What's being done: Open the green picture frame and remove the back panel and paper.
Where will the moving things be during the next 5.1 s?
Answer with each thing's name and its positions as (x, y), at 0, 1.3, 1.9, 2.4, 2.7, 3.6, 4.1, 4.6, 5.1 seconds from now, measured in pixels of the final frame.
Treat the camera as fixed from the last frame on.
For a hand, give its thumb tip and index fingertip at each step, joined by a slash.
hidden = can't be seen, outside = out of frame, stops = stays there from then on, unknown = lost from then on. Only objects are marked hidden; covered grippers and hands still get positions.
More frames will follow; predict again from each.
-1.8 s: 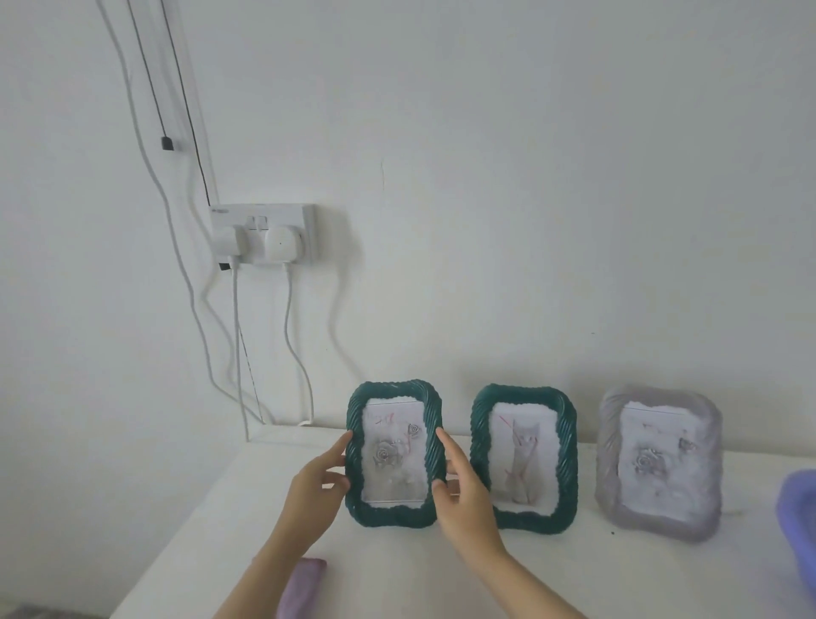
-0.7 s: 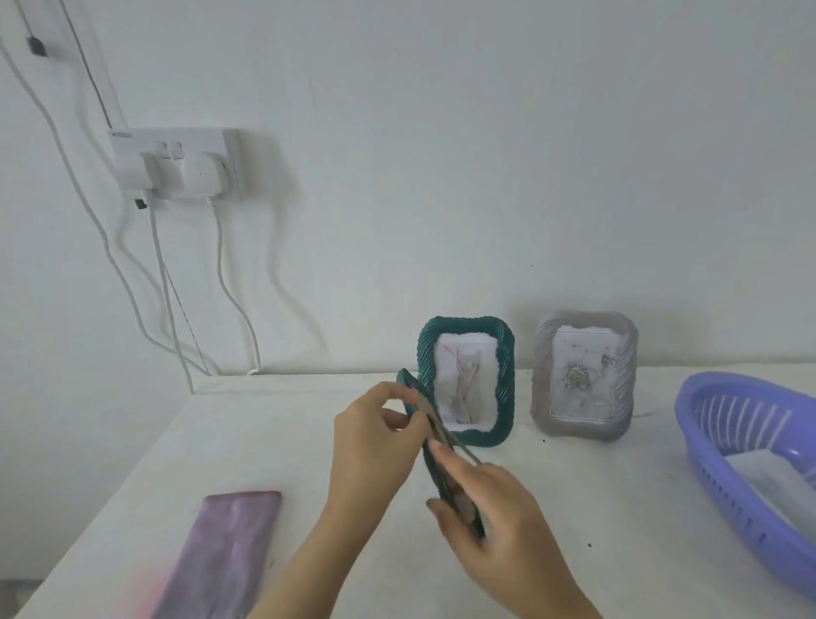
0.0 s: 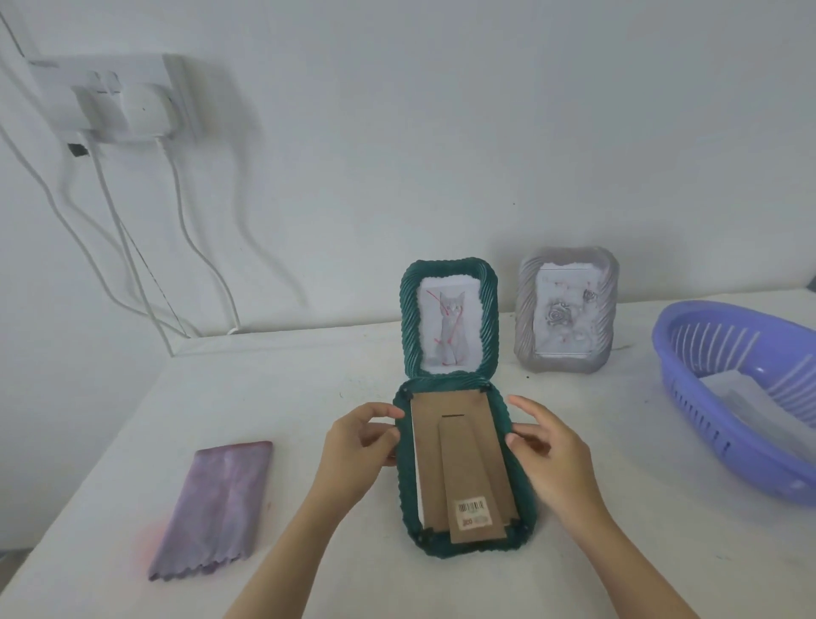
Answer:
left hand: (390, 433)/(402, 421) (461, 491)/(418, 406) (464, 490)/(419, 390) (440, 549)/(432, 495) (433, 559)/(430, 529) (427, 554)/(440, 542) (429, 523)/(441, 498) (447, 532)/(420, 450) (450, 543)/(432, 451)
right hand: (509, 436)/(506, 397) (470, 478)/(482, 404) (464, 474)/(476, 394) (506, 534)/(498, 483) (509, 563)/(506, 524) (509, 554)/(502, 546) (507, 483)/(494, 451) (499, 462)/(488, 442) (488, 465)/(477, 431)

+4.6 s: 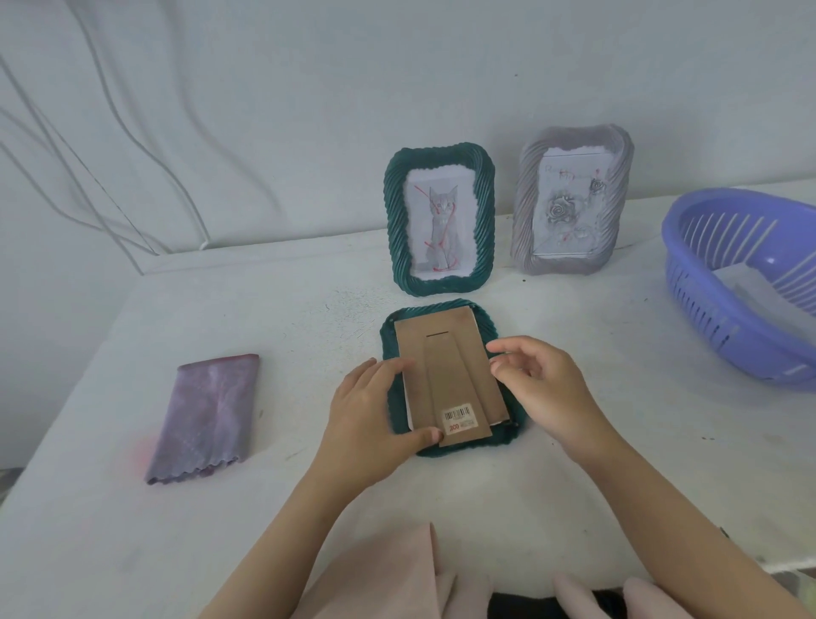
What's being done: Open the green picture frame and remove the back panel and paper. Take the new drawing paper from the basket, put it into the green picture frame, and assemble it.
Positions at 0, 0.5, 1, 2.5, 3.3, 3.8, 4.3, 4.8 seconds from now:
brown cardboard back panel: (450, 373) (447, 369) (451, 367) (334, 384) (326, 374) stops
paper with flower drawing: hidden hidden hidden (463, 366) (622, 339) (669, 339) (668, 346) (668, 346)
paper with cat drawing: (768, 303) (768, 303) (768, 303) (768, 303) (768, 303) (768, 303) (768, 303) (751, 319)
left hand: (440, 428)/(411, 354) (442, 438)/(423, 352) (446, 412)/(443, 359) (376, 370)/(394, 339) (585, 338)/(595, 318) (648, 345)/(650, 322) (688, 278)/(686, 237) (730, 292)/(715, 268)
right hand: (492, 362)/(481, 343) (481, 365)/(471, 331) (486, 363)/(485, 321) (494, 356)/(484, 343) (754, 313)/(719, 303) (755, 326)/(722, 311) (800, 289)/(776, 281) (794, 351)/(798, 310)

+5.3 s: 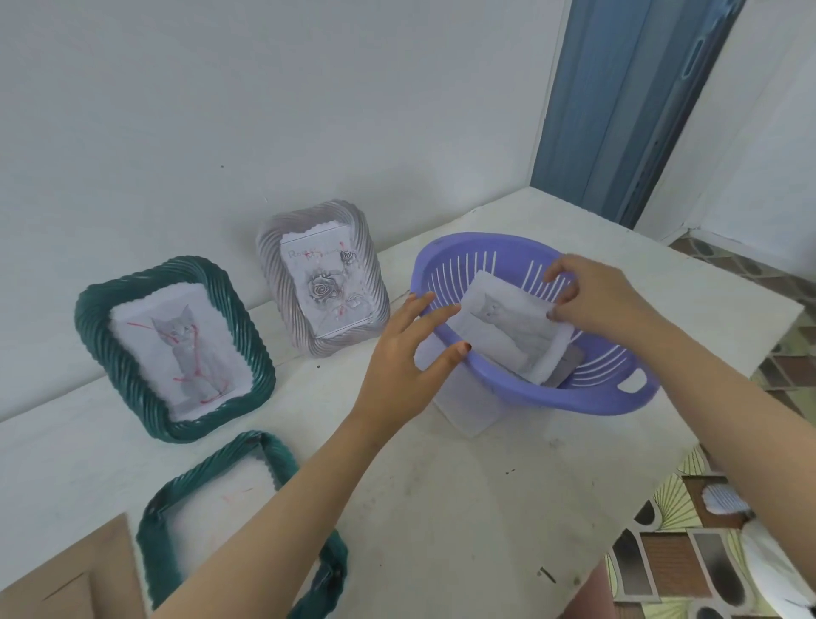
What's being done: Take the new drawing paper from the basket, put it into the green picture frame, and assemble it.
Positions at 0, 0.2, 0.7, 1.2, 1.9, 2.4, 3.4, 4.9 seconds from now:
brown cardboard back panel: (77, 583) (77, 583) (77, 583) (77, 583) (77, 583) (77, 583) outside (244, 546)
paper with cat drawing: (513, 327) (501, 285) (353, 367) (253, 516) (240, 555) (240, 552) (238, 550) hidden
left hand: (464, 341)/(461, 305) (447, 313)/(446, 281) (314, 383)/(317, 363) (190, 521)/(185, 492) (192, 579)/(174, 524) (193, 589)/(181, 530) outside/(15, 569) (164, 592)/(134, 518)
right hand: (549, 313)/(541, 283) (531, 267)/(535, 233) (362, 418)/(366, 376) (279, 500)/(272, 466) (263, 520)/(247, 467) (267, 516)/(254, 474) (270, 524)/(258, 491) (272, 514)/(250, 478)

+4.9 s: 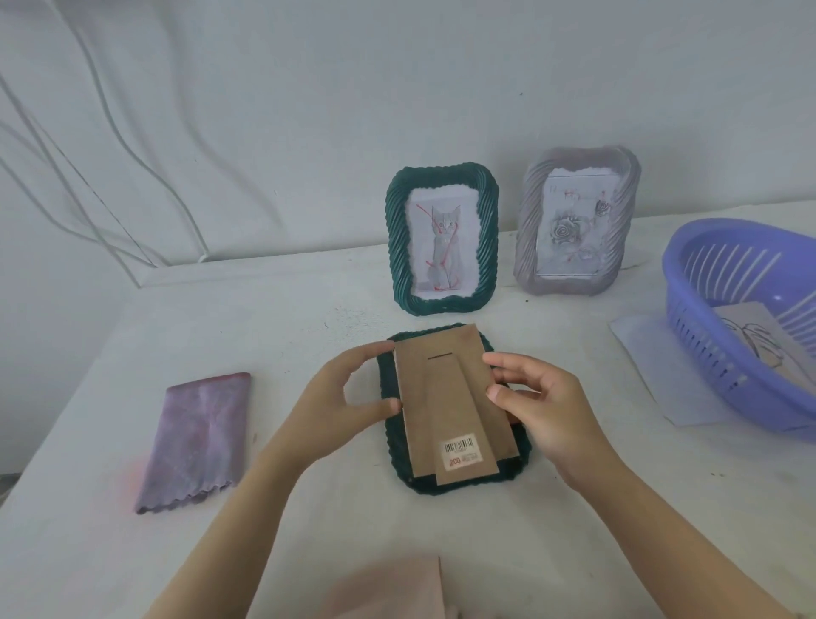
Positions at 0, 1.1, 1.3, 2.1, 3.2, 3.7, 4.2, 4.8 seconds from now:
left hand: (401, 400)/(398, 341) (437, 426)/(404, 344) (444, 438)/(406, 346) (440, 433)/(388, 324) (440, 431)/(408, 336) (435, 431)/(439, 390) (436, 491)/(439, 409) (432, 470)/(432, 418)
right hand: (486, 388)/(482, 353) (475, 389)/(467, 364) (474, 390)/(466, 370) (455, 398)/(464, 318) (457, 397)/(460, 325) (475, 399)/(465, 343) (499, 476)/(475, 404) (501, 469)/(472, 412)

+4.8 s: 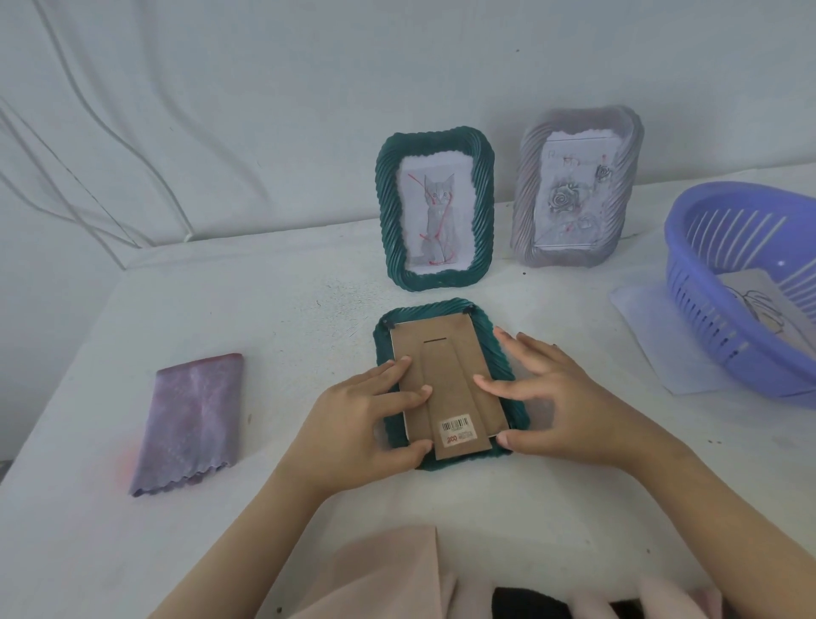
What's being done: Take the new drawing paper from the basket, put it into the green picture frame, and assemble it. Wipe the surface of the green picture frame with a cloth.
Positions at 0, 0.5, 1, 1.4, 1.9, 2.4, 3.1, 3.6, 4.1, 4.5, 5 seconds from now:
green picture frame: (449, 383) (449, 383) (449, 383) (450, 382) (411, 361) (430, 382) (431, 392) stops
brown cardboard back panel: (447, 382) (447, 382) (447, 382) (447, 380) (405, 368) hidden hidden hidden hidden hidden hidden
paper with cat drawing: hidden hidden hidden hidden hidden (433, 386) (433, 419) stops
folded purple cloth: (191, 422) (191, 422) (191, 422) (191, 422) (191, 422) (191, 422) (191, 422) (217, 421) (378, 360) (456, 370) (440, 349)
left hand: (429, 446)/(428, 394) (426, 443)/(430, 391) (429, 440)/(431, 387) (439, 405)/(433, 387) (447, 313)/(427, 295) (374, 356)/(372, 344) (222, 375)/(234, 348) (202, 400)/(201, 365) (352, 335)/(355, 314) (414, 439)/(385, 343) (414, 459)/(379, 349)
right hand: (499, 442)/(469, 386) (497, 444)/(464, 381) (503, 399)/(468, 379) (518, 336)/(496, 308) (534, 303)/(489, 287) (477, 381)/(479, 331) (487, 383)/(475, 349) (487, 382)/(474, 348) (424, 357)/(427, 297) (479, 350)/(446, 321) (417, 359)/(405, 316)

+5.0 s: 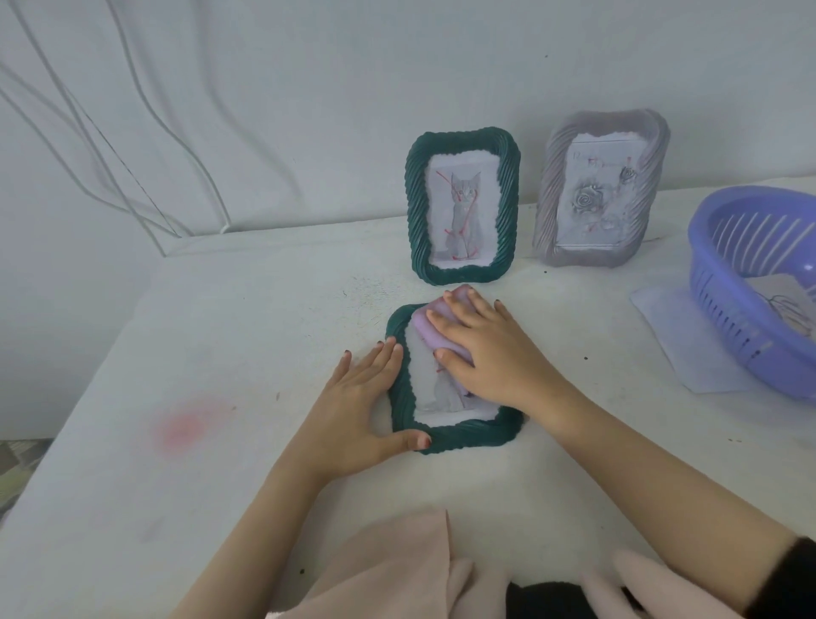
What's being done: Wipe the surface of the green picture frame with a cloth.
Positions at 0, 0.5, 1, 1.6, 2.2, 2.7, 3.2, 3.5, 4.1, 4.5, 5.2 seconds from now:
green picture frame: (453, 376) (453, 376) (453, 376) (453, 376) (453, 376) (453, 376) (453, 376) (453, 376) (456, 366) (434, 350) (335, 235)
paper with cat drawing: (446, 383) (446, 383) (446, 383) (446, 383) (446, 383) (446, 383) (446, 383) (446, 383) (460, 365) (439, 347) (317, 201)
folded purple cloth: (462, 338) (464, 395) (451, 388) (451, 357) (475, 360) (427, 383) (283, 385) (273, 384) stops
left hand: (434, 437)/(403, 334) (435, 438)/(402, 336) (434, 436)/(399, 338) (435, 436)/(401, 337) (436, 418)/(403, 331) (392, 355)/(383, 319) (261, 360)/(277, 323) (431, 418)/(396, 327) (398, 378)/(389, 316) (373, 363)/(375, 312) (276, 262)/(263, 187)
right hand: (439, 347)/(428, 306) (462, 409)/(430, 376) (443, 403)/(414, 367) (440, 366)/(415, 336) (477, 341)/(451, 316) (462, 347)/(438, 329) (493, 361)/(491, 318) (502, 365)/(492, 316) (503, 374)/(513, 288) (493, 340)/(513, 280) (391, 176)/(378, 135)

